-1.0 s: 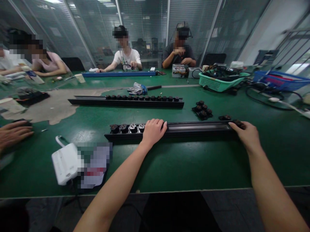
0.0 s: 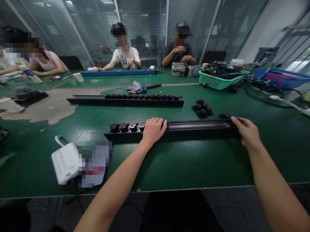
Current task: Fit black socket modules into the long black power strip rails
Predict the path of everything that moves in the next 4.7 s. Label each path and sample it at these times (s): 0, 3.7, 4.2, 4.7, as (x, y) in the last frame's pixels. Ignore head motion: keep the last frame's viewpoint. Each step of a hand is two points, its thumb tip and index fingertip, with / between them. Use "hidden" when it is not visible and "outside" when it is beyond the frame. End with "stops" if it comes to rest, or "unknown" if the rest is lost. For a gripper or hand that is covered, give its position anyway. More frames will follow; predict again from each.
black socket module: (240, 121) hidden hidden (210, 110)

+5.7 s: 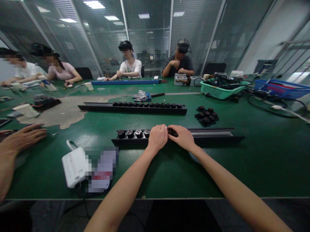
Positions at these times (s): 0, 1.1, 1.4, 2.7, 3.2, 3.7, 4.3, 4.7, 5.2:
black socket module: (172, 131) (172, 132) (173, 132) (175, 132) (176, 132) (177, 132) (178, 132) (179, 132) (181, 132)
left hand: (166, 128)/(166, 131) (166, 128)/(166, 131) (166, 129)/(166, 131) (160, 125)/(157, 130) (159, 125)/(157, 130) (160, 124)/(160, 129) (166, 123)/(169, 127) (165, 126)/(162, 130) (165, 127)/(162, 131)
right hand: (167, 134)/(167, 130) (169, 134)/(169, 130) (169, 134)/(170, 130) (171, 133)/(173, 130) (171, 134)/(173, 131) (173, 134)/(174, 131) (174, 134)/(175, 131) (175, 134)/(176, 131) (177, 133)/(178, 131)

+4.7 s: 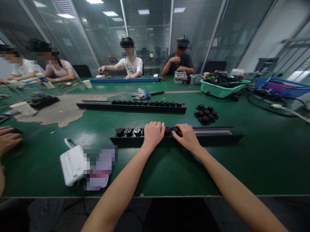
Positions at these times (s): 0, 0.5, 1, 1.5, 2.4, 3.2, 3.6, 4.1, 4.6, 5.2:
black socket module: (178, 131) (180, 130) (181, 130) (182, 130) (182, 129) (184, 130) (184, 130) (186, 130) stops
right hand: (174, 132)/(174, 129) (176, 132)/(177, 129) (177, 131)/(178, 129) (178, 131)/(180, 129) (178, 131)/(181, 129) (179, 131)/(180, 129) (179, 131)/(181, 129) (180, 131)/(182, 129) stops

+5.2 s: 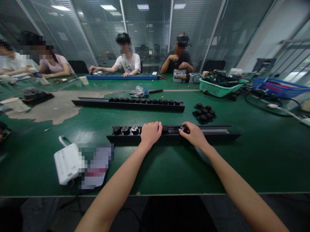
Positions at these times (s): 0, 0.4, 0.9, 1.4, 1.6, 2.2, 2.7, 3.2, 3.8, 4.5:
right hand: (180, 130)/(182, 128) (180, 130)/(182, 128) (180, 130)/(182, 128) (181, 130)/(183, 128) (182, 130)/(184, 128) (183, 130)/(184, 128) (183, 130)/(185, 128) (183, 130)/(185, 128) (185, 130)/(187, 128) (186, 130)/(188, 128)

